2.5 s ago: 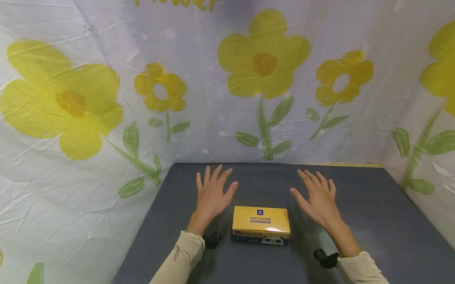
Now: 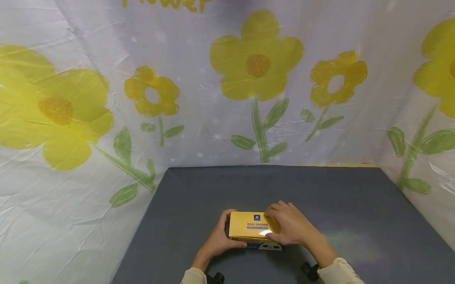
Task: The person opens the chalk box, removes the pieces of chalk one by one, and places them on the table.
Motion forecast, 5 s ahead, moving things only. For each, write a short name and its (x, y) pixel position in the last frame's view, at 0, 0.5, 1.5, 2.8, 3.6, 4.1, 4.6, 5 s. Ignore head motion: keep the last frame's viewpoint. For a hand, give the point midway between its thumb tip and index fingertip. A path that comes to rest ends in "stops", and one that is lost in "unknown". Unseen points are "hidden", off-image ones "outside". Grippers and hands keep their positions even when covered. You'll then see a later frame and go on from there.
left hand: (237, 225) (237, 225) (238, 226) (236, 223) (237, 224) (237, 224) (232, 219) (233, 216)
right hand: (260, 227) (255, 226) (254, 218) (277, 222) (267, 200) (267, 200) (274, 199) (273, 213)

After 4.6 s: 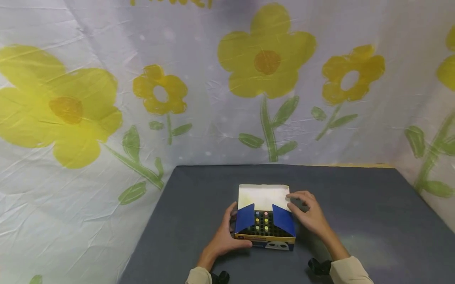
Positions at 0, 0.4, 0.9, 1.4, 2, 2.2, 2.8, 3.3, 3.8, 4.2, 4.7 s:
left hand: (239, 219) (240, 217) (246, 217) (235, 204) (220, 216) (224, 219) (232, 221) (226, 219) (238, 215) stops
right hand: (283, 200) (281, 214) (272, 219) (279, 208) (298, 220) (295, 224) (288, 222) (294, 221) (293, 216) (285, 215) (271, 217)

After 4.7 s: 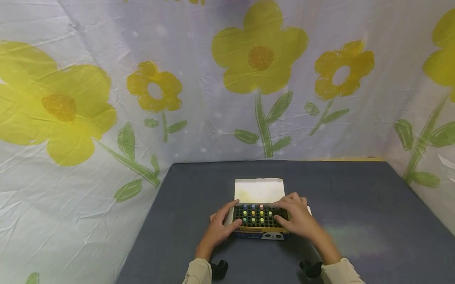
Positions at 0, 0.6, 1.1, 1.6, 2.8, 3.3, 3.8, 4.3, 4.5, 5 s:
pale green chalk stick: (270, 214) (270, 214) (269, 212) (269, 212) (298, 207) (321, 218) (324, 231) (321, 235) stops
right hand: (267, 211) (263, 213) (262, 211) (263, 209) (292, 196) (314, 206) (315, 218) (310, 223) stops

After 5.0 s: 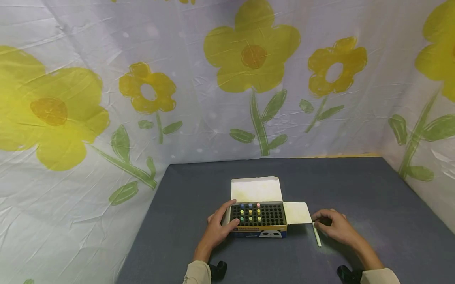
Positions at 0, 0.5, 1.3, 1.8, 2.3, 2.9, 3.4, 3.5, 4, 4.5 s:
right hand: (307, 222) (309, 213) (288, 204) (274, 207) (261, 214) (255, 219) (255, 221) (254, 220) (253, 217) (254, 209)

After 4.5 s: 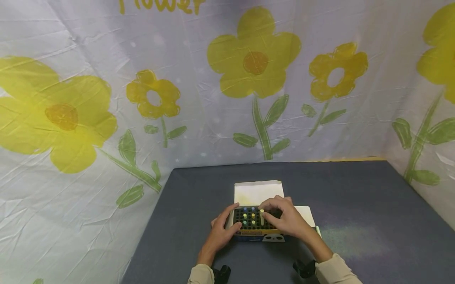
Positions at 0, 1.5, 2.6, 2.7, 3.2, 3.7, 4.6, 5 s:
pale yellow-green chalk stick: (262, 217) (297, 213) (326, 230) (326, 232) (326, 236) stops
right hand: (257, 211) (292, 202) (317, 217) (318, 220) (316, 225) (316, 226) (315, 222) (312, 208)

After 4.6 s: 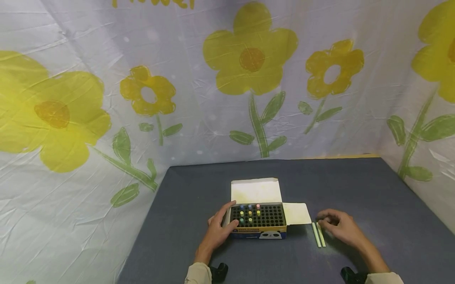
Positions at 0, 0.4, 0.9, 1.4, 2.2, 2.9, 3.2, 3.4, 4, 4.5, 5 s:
yellow chalk stick: (258, 213) (258, 213) (258, 213) (258, 213) (258, 213) (259, 213) (259, 212) (259, 212) (258, 209) (266, 206) (284, 205)
right hand: (312, 219) (308, 206) (290, 199) (272, 202) (254, 211) (253, 213) (253, 212) (252, 211) (253, 203) (261, 196) (279, 194)

